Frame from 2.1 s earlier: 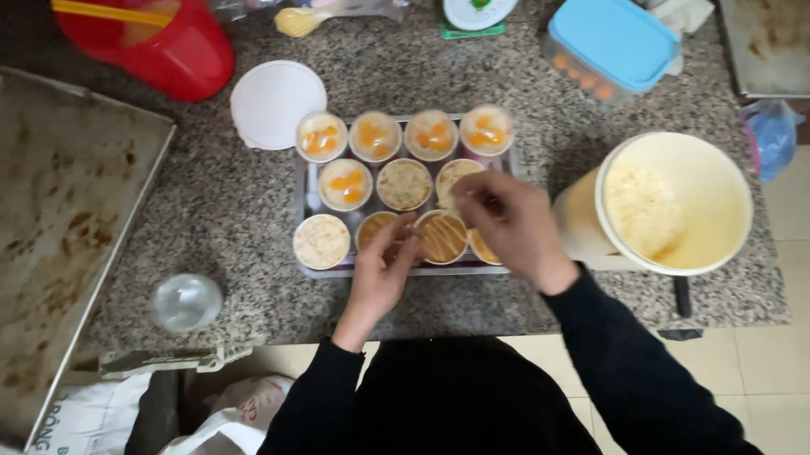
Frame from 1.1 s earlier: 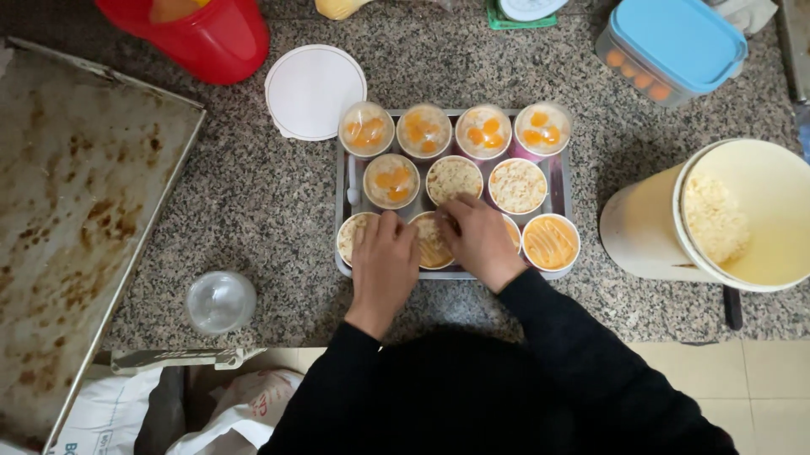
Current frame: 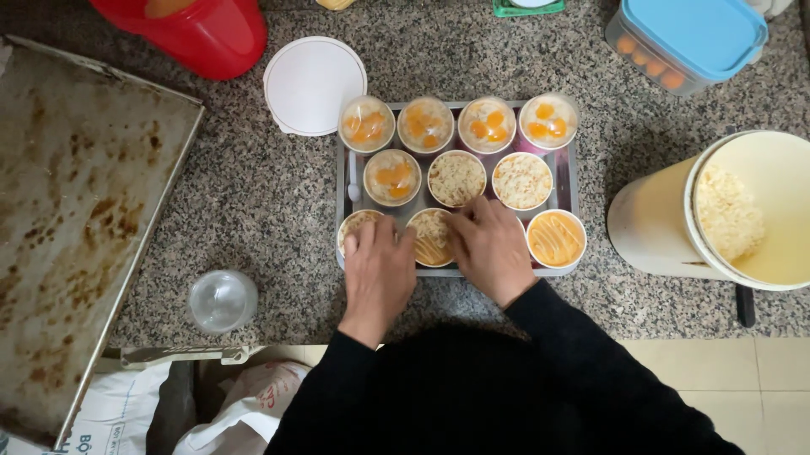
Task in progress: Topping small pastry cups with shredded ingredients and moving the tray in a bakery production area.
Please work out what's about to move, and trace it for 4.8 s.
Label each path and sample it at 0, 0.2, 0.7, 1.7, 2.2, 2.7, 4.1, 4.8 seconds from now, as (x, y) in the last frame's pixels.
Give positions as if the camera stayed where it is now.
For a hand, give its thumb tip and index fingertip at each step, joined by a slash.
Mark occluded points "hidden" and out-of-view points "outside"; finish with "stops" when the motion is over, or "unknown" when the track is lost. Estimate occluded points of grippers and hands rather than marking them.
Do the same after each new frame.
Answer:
pinch of pale shredded topping: hidden hidden hidden (784, 181) (515, 222) (424, 246) (432, 252) (431, 254)
left hand: (407, 247)/(411, 233) (411, 246)/(415, 237) (555, 247)/(573, 242) (600, 255)/(611, 237) (470, 245)/(463, 207) (412, 249)/(413, 230) (414, 273)/(424, 250) (412, 276)/(416, 251)
right hand: (449, 234)/(446, 223) (457, 231)/(454, 219) (731, 186)/(725, 175) (791, 179)/(778, 169) (532, 220)/(525, 203) (437, 254)/(436, 241) (437, 267)/(440, 258) (449, 269)/(447, 258)

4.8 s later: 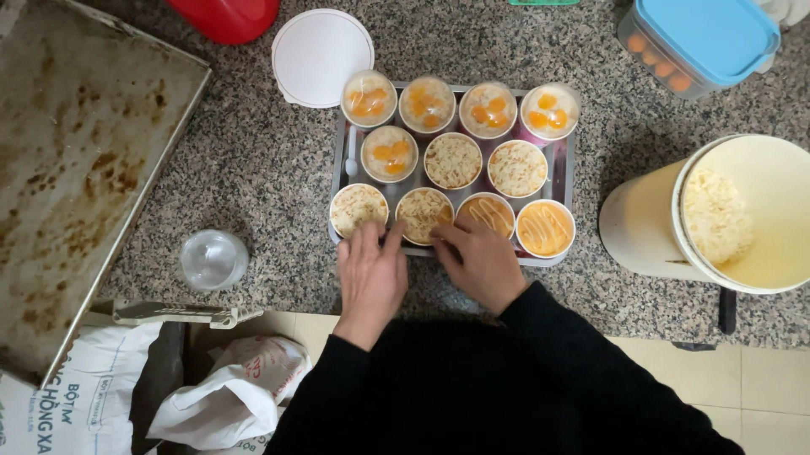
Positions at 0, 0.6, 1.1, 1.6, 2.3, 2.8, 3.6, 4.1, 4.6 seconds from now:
clump of pale shredded topping: hidden hidden hidden (697, 212) (680, 176) (433, 219) (443, 207) (451, 199) (455, 199)
left hand: (397, 250)/(403, 226) (427, 265)/(434, 243) (556, 237)/(564, 225) (574, 236)/(576, 223) (489, 229)/(495, 209) (427, 224)/(425, 196) (414, 224)/(421, 212) (412, 239)/(422, 221) (406, 247)/(415, 221)
right hand: (435, 247)/(434, 237) (514, 231)/(511, 214) (688, 232)/(697, 200) (702, 216)/(697, 211) (699, 172)/(697, 153) (443, 225)/(438, 202) (447, 217)/(449, 206) (455, 203)/(456, 198) (468, 190)/(468, 188)

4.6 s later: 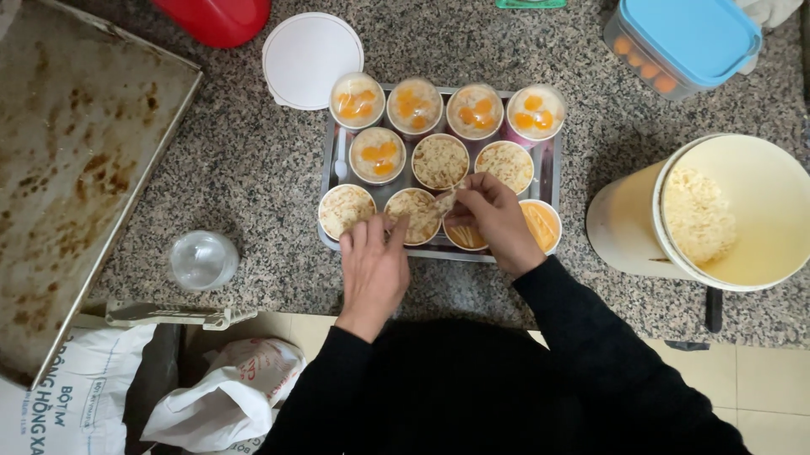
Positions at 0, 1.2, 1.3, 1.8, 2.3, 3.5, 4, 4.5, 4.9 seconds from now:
clump of pale shredded topping: (445, 201) (454, 186) (452, 188) (436, 210) (450, 214) (448, 218) (476, 206) (466, 206) (477, 202)
left hand: (397, 249)/(406, 223) (427, 236)/(426, 232) (420, 240)/(426, 231) (419, 225)/(425, 205) (414, 203)/(419, 196) (387, 243)/(396, 226) (450, 218)/(454, 199) (460, 210)/(448, 212) (452, 223)/(457, 214)
right hand: (458, 192)/(458, 190) (453, 190)/(454, 183) (450, 193)/(452, 185) (444, 209)/(441, 201) (453, 216)/(451, 199) (443, 218)/(440, 206) (481, 213)/(477, 193) (471, 208)/(468, 197) (491, 195)/(485, 186)

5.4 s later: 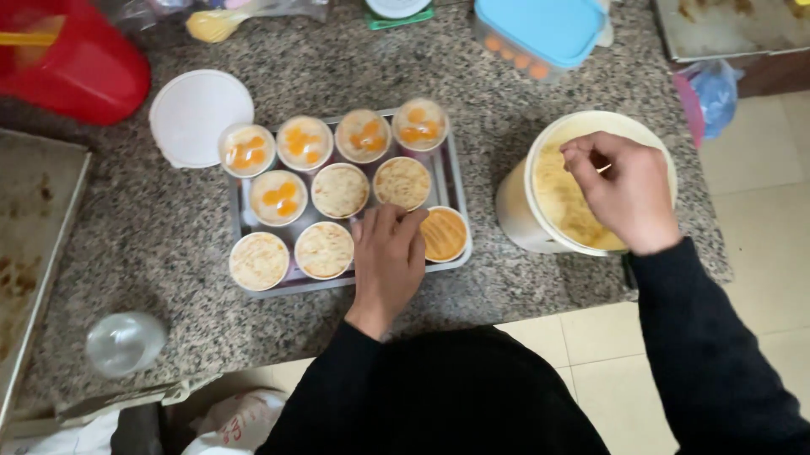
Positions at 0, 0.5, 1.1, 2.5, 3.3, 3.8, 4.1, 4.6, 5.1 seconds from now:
pinch of pale shredded topping: hidden (557, 176) (560, 144) (373, 231) (386, 227) (390, 226) hidden hidden hidden
left hand: (417, 234)/(427, 213) (445, 228)/(452, 220) (389, 237)/(393, 224) (358, 248)/(358, 245) (374, 250)/(376, 229) (384, 246)/(390, 228) (387, 245)/(391, 227) (393, 244)/(402, 212) (449, 234)/(459, 208)
right hand: (570, 152)/(570, 160) (564, 181)/(554, 174) (559, 146)/(556, 132) (388, 230)/(382, 220) (398, 228)/(398, 221) (406, 221)/(406, 219) (419, 213)/(416, 211) (607, 149)/(599, 145) (558, 201)/(554, 195)

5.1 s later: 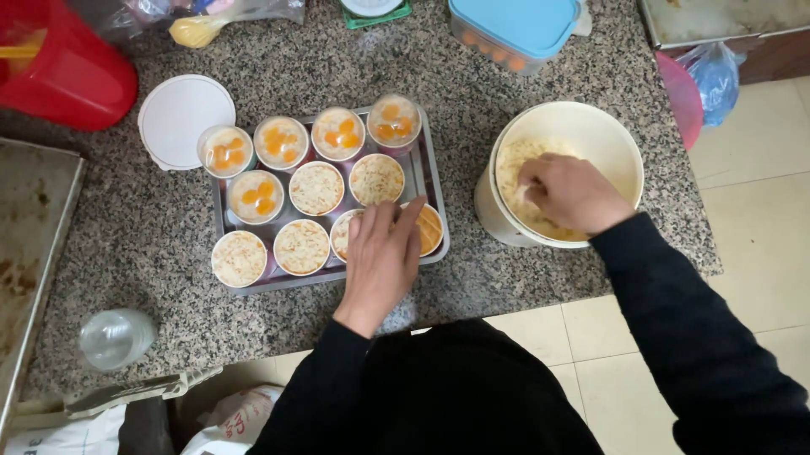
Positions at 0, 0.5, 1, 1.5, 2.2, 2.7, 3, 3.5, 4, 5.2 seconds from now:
pinch of pale shredded topping: (524, 192) (550, 159) (548, 163) (429, 175) (360, 247) (360, 246) (361, 247) hidden hidden hidden
left hand: (412, 230)/(420, 204) (397, 238)/(401, 204) (368, 239)/(369, 207) (351, 234)/(351, 200) (345, 248)/(347, 235) (342, 270)/(347, 255) (339, 272)/(346, 256) (355, 277)/(363, 264) (341, 278)/(347, 260) (373, 263)/(378, 232)
right hand: (530, 195)/(527, 189) (567, 153)/(560, 147) (560, 153)/(560, 151) (442, 173)/(437, 160) (365, 251)/(369, 246) (369, 247)/(372, 237) (370, 251)/(376, 242) (376, 236)/(367, 228) (375, 255)/(377, 246) (536, 187)/(533, 175)

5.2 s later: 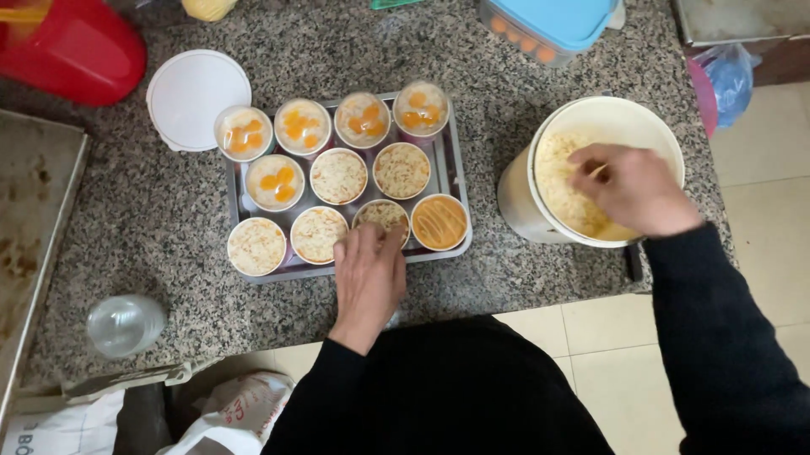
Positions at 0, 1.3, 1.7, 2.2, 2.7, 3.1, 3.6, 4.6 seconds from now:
pinch of pale shredded topping: (571, 172) (398, 216) (391, 220) (389, 228) (383, 230) hidden hidden hidden
left hand: (397, 254)/(404, 223) (401, 233)/(386, 195) (386, 227)/(384, 217) (384, 259)/(393, 249) (377, 269)/(386, 250) (371, 273)/(376, 249) (375, 268)/(380, 244) (387, 267)/(392, 248)
right hand: (568, 181)/(563, 169) (410, 210)/(408, 202) (406, 212)/(405, 202) (398, 212)/(401, 209) (397, 232)/(412, 213) (401, 210)/(423, 206) (466, 181)/(468, 170) (441, 202)/(434, 198)

